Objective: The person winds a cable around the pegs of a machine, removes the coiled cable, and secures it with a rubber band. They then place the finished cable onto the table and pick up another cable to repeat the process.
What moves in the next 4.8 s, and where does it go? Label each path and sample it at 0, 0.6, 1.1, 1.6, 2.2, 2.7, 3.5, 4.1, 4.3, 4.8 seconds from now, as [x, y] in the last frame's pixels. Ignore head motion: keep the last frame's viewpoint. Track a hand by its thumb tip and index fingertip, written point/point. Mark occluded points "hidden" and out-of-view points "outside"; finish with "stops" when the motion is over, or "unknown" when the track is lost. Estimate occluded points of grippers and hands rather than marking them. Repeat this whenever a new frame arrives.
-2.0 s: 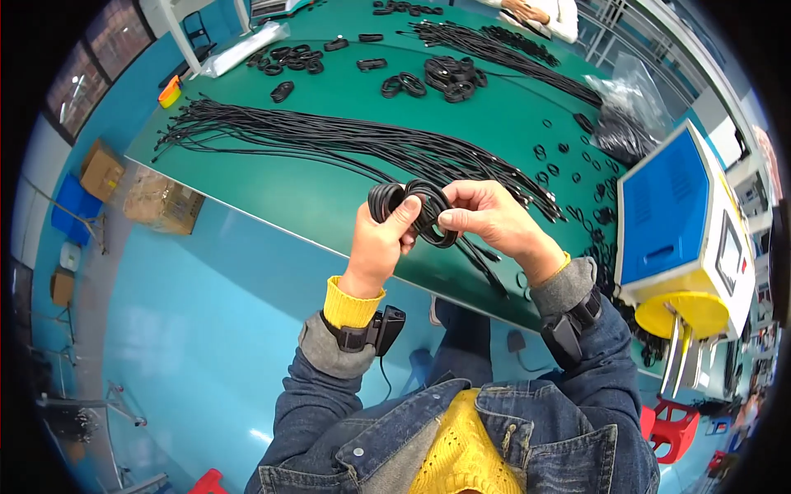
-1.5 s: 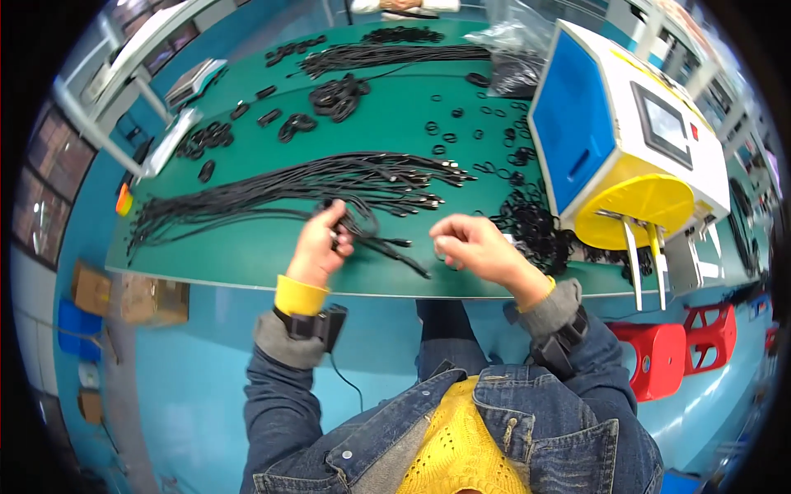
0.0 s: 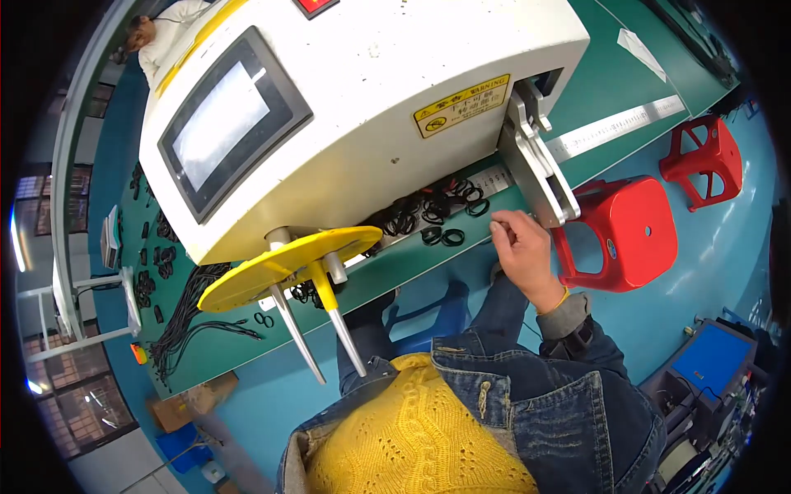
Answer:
black cable: hidden [292, 396] [355, 371] [360, 355] [433, 211] [418, 244] [345, 361] [332, 365] [344, 372] [344, 374]
black rubber band: hidden hidden hidden [477, 175] [467, 181] [487, 196] [379, 342] [349, 345] [360, 360] hidden
left hand: [313, 395]/[312, 393] [307, 387]/[303, 384] [375, 356]/[378, 348] [393, 328]/[398, 313] [451, 196]/[443, 190] [443, 233]/[437, 199] [372, 345]/[375, 347] [358, 365]/[374, 350] [345, 362]/[374, 355] [381, 368]/[380, 361]
right hand: [493, 226]/[495, 219] [466, 184]/[467, 178] [467, 157]/[468, 151] [480, 158]/[480, 162] [468, 172]/[468, 180] [494, 186]/[488, 196] [392, 352]/[381, 346] [372, 344]/[371, 333] [363, 336]/[367, 329] [357, 347]/[376, 334]

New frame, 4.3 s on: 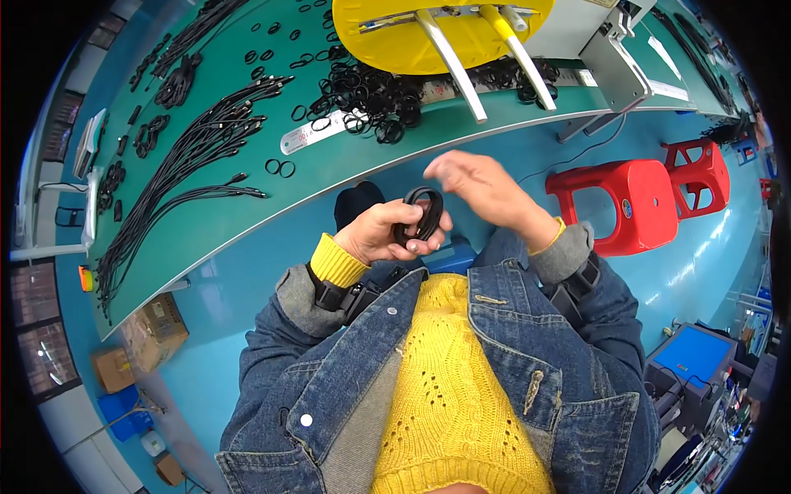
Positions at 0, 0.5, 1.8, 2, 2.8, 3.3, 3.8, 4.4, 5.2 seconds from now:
black cable: [421, 214] [425, 213] [114, 138] [114, 138] hidden hidden hidden hidden hidden
black cable: hidden hidden [172, 196] [151, 198] [255, 145] [287, 130] [419, 21] [472, 43] [492, 46]
left hand: [415, 209]/[445, 217] [443, 245]/[437, 240] [224, 185]/[226, 173] [208, 165]/[207, 153] [472, 58]/[472, 44] [436, 30]/[433, 21] [398, 39]/[395, 21] [409, 88]/[407, 64] [488, 58]/[485, 21]
right hand: [440, 184]/[438, 185] [421, 206]/[441, 201] [424, 234]/[430, 230] [429, 221]/[432, 211] [536, 65]/[541, 50] [542, 82]/[543, 84] [544, 163]/[538, 167] [520, 159]/[516, 165] [475, 67]/[511, 36]

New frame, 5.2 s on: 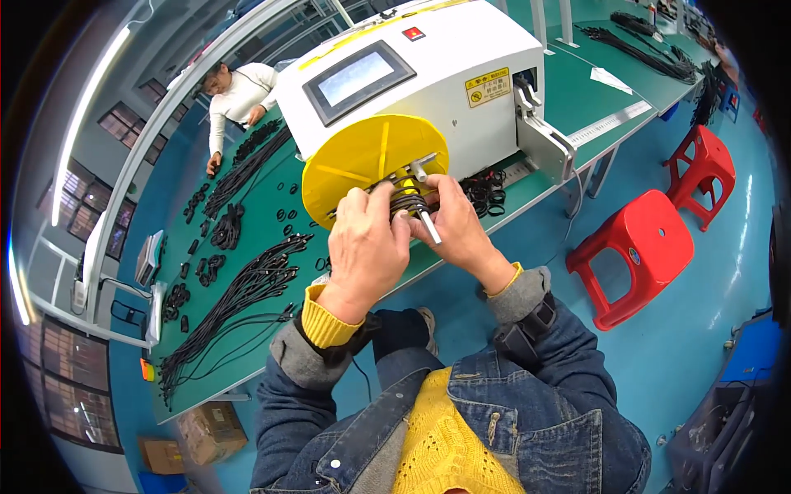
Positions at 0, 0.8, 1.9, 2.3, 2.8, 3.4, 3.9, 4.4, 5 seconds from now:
black cable: [408, 201] [408, 203] [449, 288] [425, 319] [429, 330] [409, 331] [343, 335] [298, 338] [331, 300]
black rubber band: [316, 306] [316, 306] [316, 306] [316, 306] [316, 306] [316, 306] [316, 306] [324, 299] [362, 326]
left hand: [399, 217]/[389, 191] [402, 219]/[385, 194] [447, 307]/[431, 290] [437, 311]/[448, 317] [438, 351]/[440, 349] [425, 333]/[429, 329] [357, 330]/[360, 320] [299, 327]/[308, 324] [348, 298]/[348, 301]
right hand: [406, 219]/[428, 180] [401, 227]/[420, 165] [451, 289]/[451, 272] [430, 314]/[433, 301] [433, 330]/[429, 317] [413, 348]/[402, 305] [346, 346]/[322, 312] [324, 302]/[327, 300] [371, 337]/[373, 346]

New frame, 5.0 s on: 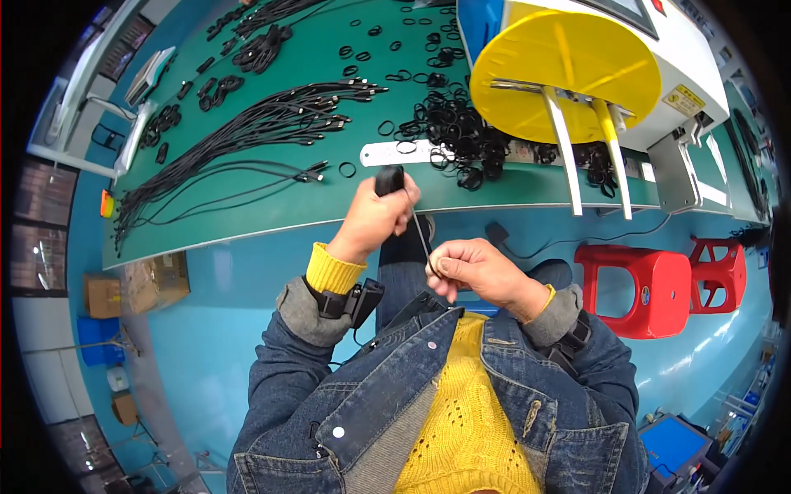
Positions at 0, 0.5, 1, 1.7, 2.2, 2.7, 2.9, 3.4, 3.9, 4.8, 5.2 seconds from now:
black cable: [391, 183] [464, 250] [444, 237] [278, 129] hidden hidden hidden hidden hidden hidden hidden
black cable: [222, 167] [222, 167] [222, 167] [222, 167] [204, 178] [298, 173] [381, 161] [374, 194] [392, 195] [565, 135] [599, 147]
black rubber band: [421, 235] [460, 251] [446, 235] hidden hidden hidden hidden hidden hidden hidden hidden
left hand: [416, 191]/[412, 193] [468, 279]/[467, 265] [461, 275]/[473, 247] [306, 157]/[319, 155] [273, 165]/[277, 150] [448, 191]/[479, 179] [541, 209]/[576, 198] [547, 116]/[547, 105] [536, 116]/[542, 102] [514, 160]/[521, 130] [587, 160]/[601, 135]
right hand: [438, 259]/[432, 269] [463, 263]/[456, 223] [462, 222]/[471, 221] [438, 266]/[444, 275] [450, 278]/[453, 278] [542, 247]/[562, 216] [602, 251]/[630, 223] [591, 130]/[598, 128] [603, 245]/[601, 247] [580, 238]/[577, 241] [588, 192]/[585, 189]

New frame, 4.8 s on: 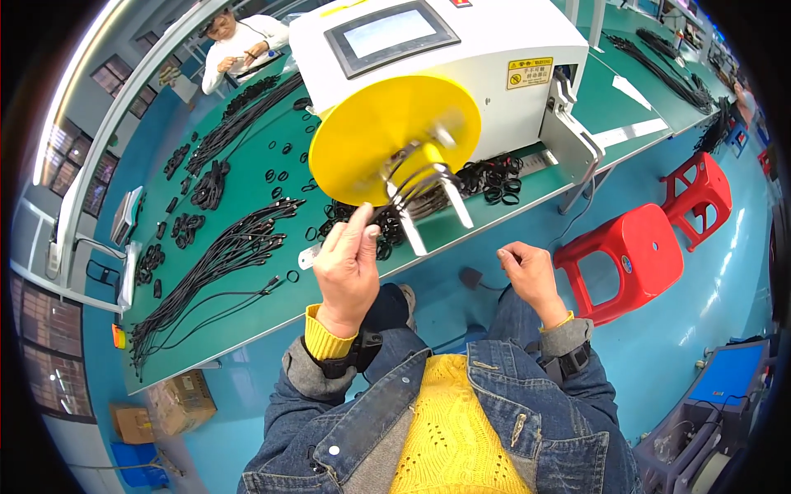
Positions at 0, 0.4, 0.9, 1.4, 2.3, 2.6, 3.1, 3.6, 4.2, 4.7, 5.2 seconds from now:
black cable: [418, 183] [425, 181] [429, 181] [428, 183] [461, 178] [477, 196] [452, 270] [423, 290] [416, 315] [401, 320] [400, 320]
left hand: [375, 228]/[369, 204] [422, 199]/[420, 173] [417, 214]/[417, 191] [411, 193]/[402, 173] [437, 211]/[424, 198] [454, 231]/[439, 218] [437, 307]/[422, 301] [430, 327]/[401, 269] [423, 345]/[415, 347] [399, 323]/[407, 333] [400, 339]/[396, 335]
right hand: [501, 252]/[503, 256] [458, 217]/[460, 215] [439, 201]/[453, 210] [438, 198]/[470, 140] [451, 190]/[453, 165] [471, 206]/[474, 188] [445, 276]/[446, 266] [406, 297]/[403, 287] [406, 317]/[400, 306] [396, 314]/[392, 303] [385, 318]/[378, 307]

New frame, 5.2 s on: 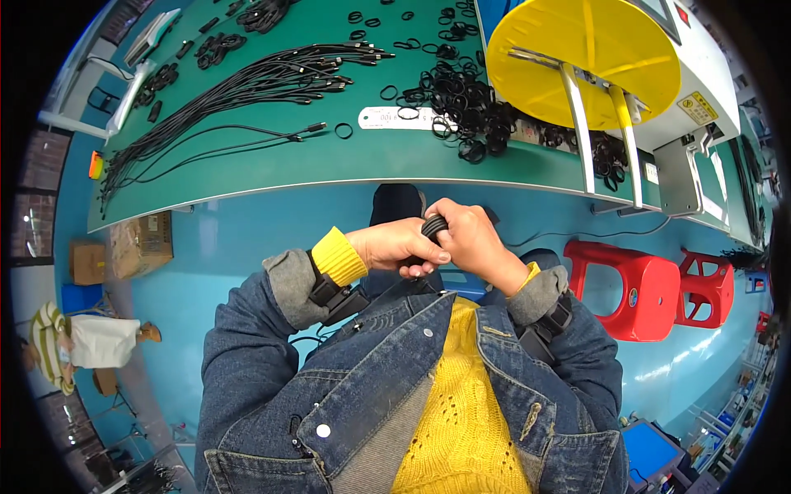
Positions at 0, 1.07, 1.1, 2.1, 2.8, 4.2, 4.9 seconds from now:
black cable: [430, 235] [362, 184] [369, 185] [429, 216] [432, 225] hidden hidden
black cable: [216, 127] [216, 127] [216, 127] [216, 127] [216, 127] [301, 160] [288, 161]
black rubber band: [344, 130] [393, 184] [397, 187] [434, 220] hidden hidden hidden
left hand: [445, 261]/[440, 255] [383, 186]/[386, 185] [386, 186]/[389, 185] [431, 230]/[455, 222] [450, 251]/[447, 243] [453, 210]/[474, 198] [572, 111]/[575, 98]
right hand: [433, 230]/[430, 213] [392, 189]/[399, 202] [397, 194]/[404, 207] [469, 214]/[458, 210] [412, 226]/[439, 218] [518, 234]/[529, 206] [614, 147]/[629, 138]

